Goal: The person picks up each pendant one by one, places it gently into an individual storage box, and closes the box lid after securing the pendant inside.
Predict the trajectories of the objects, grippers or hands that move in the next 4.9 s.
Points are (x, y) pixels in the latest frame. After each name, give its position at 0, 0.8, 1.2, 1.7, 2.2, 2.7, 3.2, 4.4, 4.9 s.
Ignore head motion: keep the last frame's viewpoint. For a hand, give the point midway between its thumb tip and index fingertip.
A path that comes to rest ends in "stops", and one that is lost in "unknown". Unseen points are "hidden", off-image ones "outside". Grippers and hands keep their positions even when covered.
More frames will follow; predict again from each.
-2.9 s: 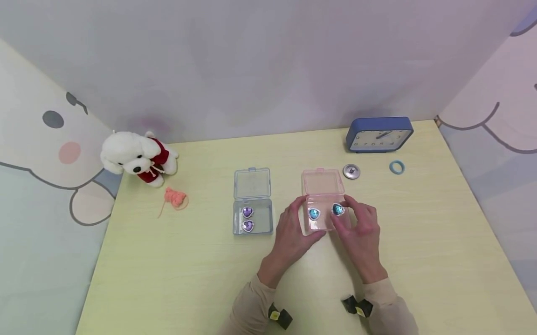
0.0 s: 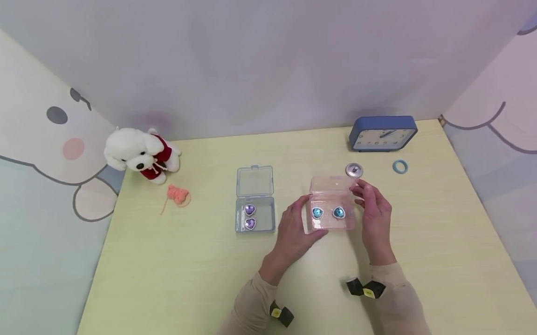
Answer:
left hand: (319, 215) (320, 215) (320, 214) (320, 214) (320, 214) (318, 217) (315, 244) (241, 221) (244, 222)
right hand: (365, 183) (349, 202) (342, 211) (342, 212) (341, 211) (342, 212) (342, 211) (273, 187) (271, 183)

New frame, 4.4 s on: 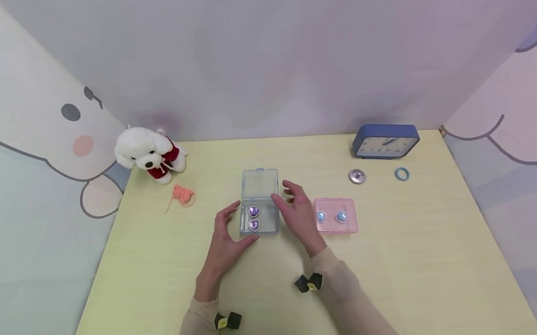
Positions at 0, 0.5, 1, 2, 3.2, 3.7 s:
blue transparent storage box: (259, 205) (260, 205) (260, 208) (259, 216) stops
right hand: (278, 188) (276, 185) (279, 185) (259, 219) (258, 219) (268, 214)

